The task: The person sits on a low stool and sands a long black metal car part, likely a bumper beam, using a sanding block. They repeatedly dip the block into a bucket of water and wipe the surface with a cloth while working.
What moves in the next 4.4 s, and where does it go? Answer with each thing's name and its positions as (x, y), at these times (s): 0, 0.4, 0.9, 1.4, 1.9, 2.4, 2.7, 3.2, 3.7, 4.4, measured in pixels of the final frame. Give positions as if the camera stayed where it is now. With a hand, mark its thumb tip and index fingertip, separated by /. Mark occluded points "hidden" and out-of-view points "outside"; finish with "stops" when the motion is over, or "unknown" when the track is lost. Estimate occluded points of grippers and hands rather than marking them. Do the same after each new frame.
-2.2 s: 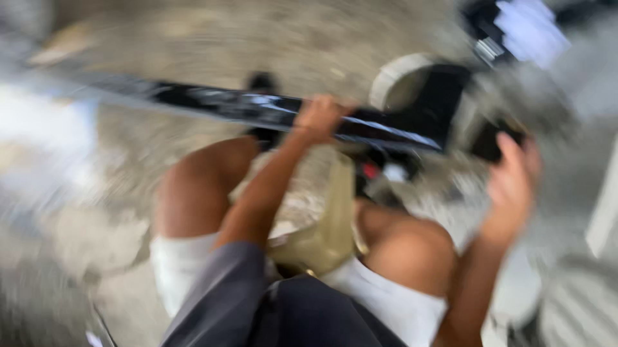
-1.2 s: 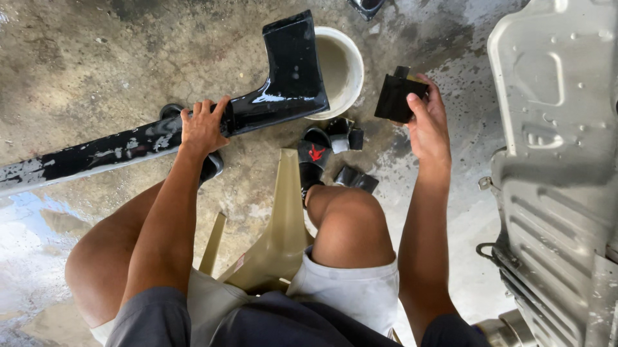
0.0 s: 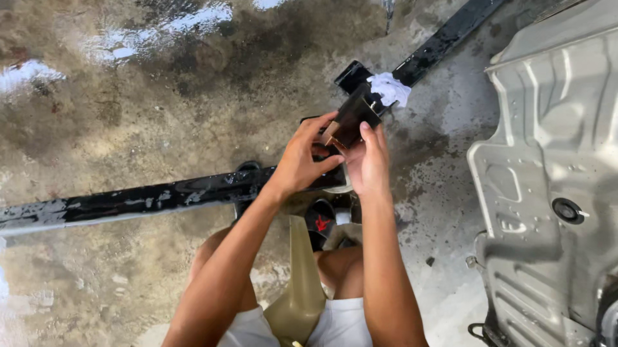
sanding block with sandpaper wrap: (351, 121) (357, 122) (342, 124) (351, 132) (353, 135) (357, 134) (354, 132) (356, 139) (324, 137) (313, 137)
left hand: (341, 158)/(336, 114) (333, 124)/(334, 110) (342, 130)/(336, 115) (329, 122)/(333, 118) (335, 132)/(350, 121) (338, 133)/(351, 124) (348, 136)/(349, 121) (335, 135)/(346, 124) (295, 125)/(314, 118) (291, 129)/(286, 122)
right hand: (365, 125)/(361, 108) (414, 133)/(380, 114) (336, 150)/(354, 118) (332, 152)/(361, 131) (336, 155)/(361, 130) (341, 152)/(362, 128) (340, 149)/(359, 126) (393, 135)/(381, 124) (345, 132)/(336, 122) (354, 140)/(360, 135)

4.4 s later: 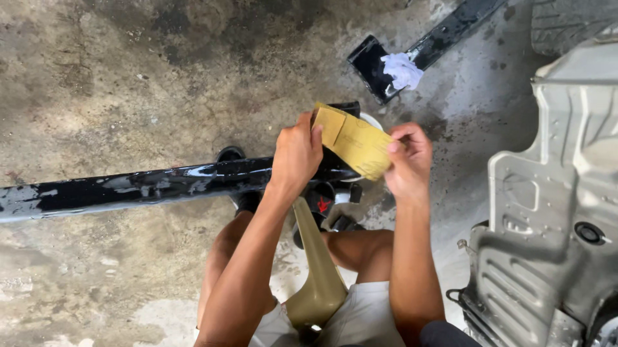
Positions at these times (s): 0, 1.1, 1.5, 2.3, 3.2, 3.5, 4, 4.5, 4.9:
sanding block with sandpaper wrap: (346, 137) (379, 148) (379, 135) (394, 138) (399, 139) (401, 140) (393, 138) (383, 151) (395, 159)
left hand: (322, 126)/(315, 116) (377, 169)/(377, 152) (376, 146)/(380, 128) (377, 139)/(374, 121) (373, 138)/(372, 136) (375, 139)/(373, 134) (377, 136)/(371, 117) (391, 172)/(381, 131) (392, 183)/(388, 129)
right hand: (391, 145)/(396, 137) (397, 139)/(414, 128) (384, 142)/(405, 123) (406, 152)/(410, 129) (426, 146)/(411, 120) (427, 149)/(414, 122) (416, 152)/(402, 120) (395, 169)/(386, 138) (416, 184)/(414, 154)

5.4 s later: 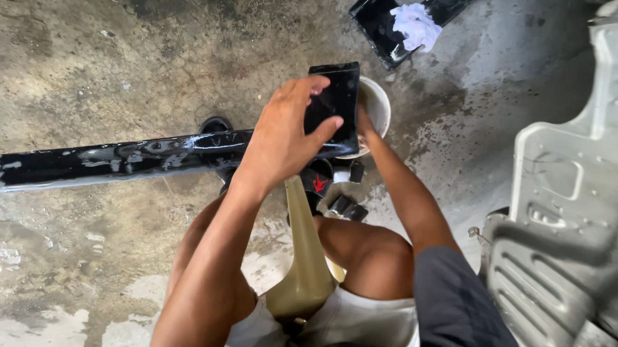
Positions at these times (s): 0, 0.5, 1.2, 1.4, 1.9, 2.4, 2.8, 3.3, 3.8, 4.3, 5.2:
long black car body panel: (179, 154) (187, 151) (182, 156) (181, 156) (179, 162) (176, 162) (181, 160) (174, 162) (154, 165) (131, 157) (128, 162)
sanding block with sandpaper wrap: (379, 128) (371, 129) (353, 98) (362, 153) (352, 152) (353, 136) (354, 141) (348, 98) (330, 103) (340, 118) (365, 79)
left hand: (337, 125)/(323, 82) (301, 179)/(308, 118) (291, 167)/(304, 121) (291, 165)/(304, 119) (291, 170)/(305, 128) (286, 169)/(300, 131) (287, 170)/(301, 129) (286, 169)/(301, 129) (276, 180)/(298, 127) (282, 161)/(291, 123) (293, 162)/(303, 122)
right hand: (335, 93)/(332, 87) (366, 134)/(369, 122) (349, 118)/(356, 102) (355, 150)/(360, 131) (350, 165)/(355, 147) (345, 139)/(353, 120) (348, 135)/(353, 117) (345, 118)/(349, 100) (329, 109)/(326, 88) (349, 131)/(347, 106) (352, 101)/(357, 80)

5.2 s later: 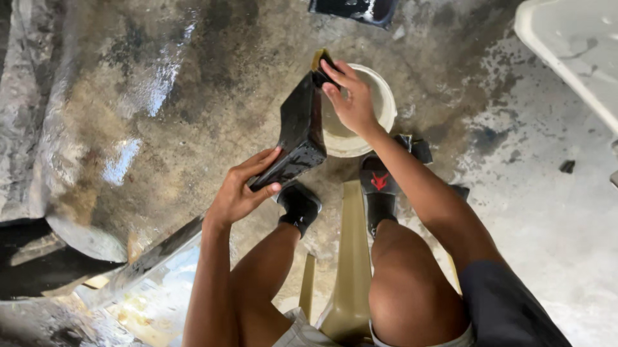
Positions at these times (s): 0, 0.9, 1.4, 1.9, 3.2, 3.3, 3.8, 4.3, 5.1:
long black car body panel: (188, 234) (223, 207) (242, 212) (222, 225) (227, 232) (227, 228) (238, 229) (232, 227) (222, 236)
sanding block with sandpaper wrap: (325, 70) (375, 114) (382, 105) (342, 124) (290, 65) (293, 81) (295, 76) (323, 118) (330, 128)
left hand: (282, 189)/(278, 149) (304, 181)/(287, 139) (291, 120)/(272, 123) (283, 130)/(274, 131) (281, 134)/(271, 132) (278, 134)/(268, 131) (282, 133)/(275, 135) (281, 130)/(275, 137) (280, 123)/(273, 128)
right hand: (323, 100)/(322, 76) (349, 106)/(342, 104) (365, 105)/(353, 104) (335, 128)/(335, 114) (291, 95)/(294, 65) (302, 114)/(302, 82) (298, 110)/(298, 78) (320, 140)/(317, 109) (333, 155)/(328, 125)

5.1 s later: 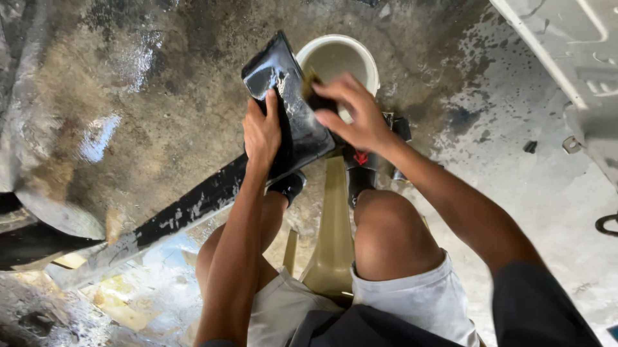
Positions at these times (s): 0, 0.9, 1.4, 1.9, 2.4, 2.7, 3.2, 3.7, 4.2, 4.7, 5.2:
long black car body panel: (210, 198) (204, 205) (214, 194) (202, 196) (201, 196) (199, 195) (198, 185) (203, 177) (206, 175) (193, 201) (183, 197)
sanding block with sandpaper wrap: (317, 93) (295, 30) (363, 141) (281, 2) (312, 42) (288, 8) (345, 107) (341, 100) (349, 78) hidden hidden
left hand: (270, 90)/(263, 97) (277, 88)/(268, 104) (276, 77)/(269, 95) (264, 73)/(259, 91) (261, 67)/(258, 89) (255, 62)/(253, 83) (234, 48)/(237, 68) (235, 38)/(239, 60) (237, 37)/(238, 59) (248, 70)/(243, 95) (251, 76)/(239, 96)
right hand: (319, 118)/(315, 91) (293, 51)/(292, 24) (368, 156)/(362, 130) (290, 36)/(287, 4) (323, 69)/(323, 42) (298, 44)/(298, 14) (333, 133)/(344, 116) (327, 129)/(344, 118) (342, 123)/(361, 91) (327, 81)/(328, 61) (331, 87)/(327, 69)

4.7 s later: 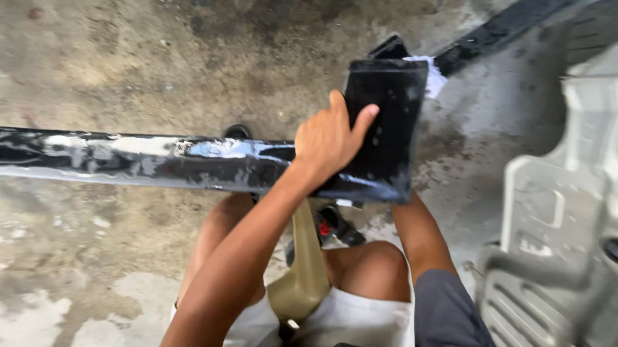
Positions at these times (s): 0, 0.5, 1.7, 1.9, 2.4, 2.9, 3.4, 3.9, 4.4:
long black car body panel: (212, 163) (220, 156) (223, 155) (222, 154) (228, 151) (231, 150) (219, 158) (248, 157) (251, 154)
sanding block with sandpaper wrap: hidden hidden (429, 83) (439, 42) (420, 116) (420, 179) (425, 147) (430, 113) (436, 75)
left hand: (374, 108)/(335, 113) (361, 109)/(325, 109) (377, 99)/(343, 103) (380, 98)/(345, 103) (386, 94)/(350, 96) (386, 95)/(351, 99) (378, 101)/(346, 108) (371, 102)/(349, 105) (363, 94)/(344, 99)
right hand: (352, 136)/(361, 122) (375, 149)/(374, 134) (417, 108)/(433, 88) (420, 66)/(436, 42) (408, 142)/(418, 119) (413, 202)/(421, 180) (369, 143)/(377, 128) (372, 144)/(376, 129) (425, 104)/(448, 74)

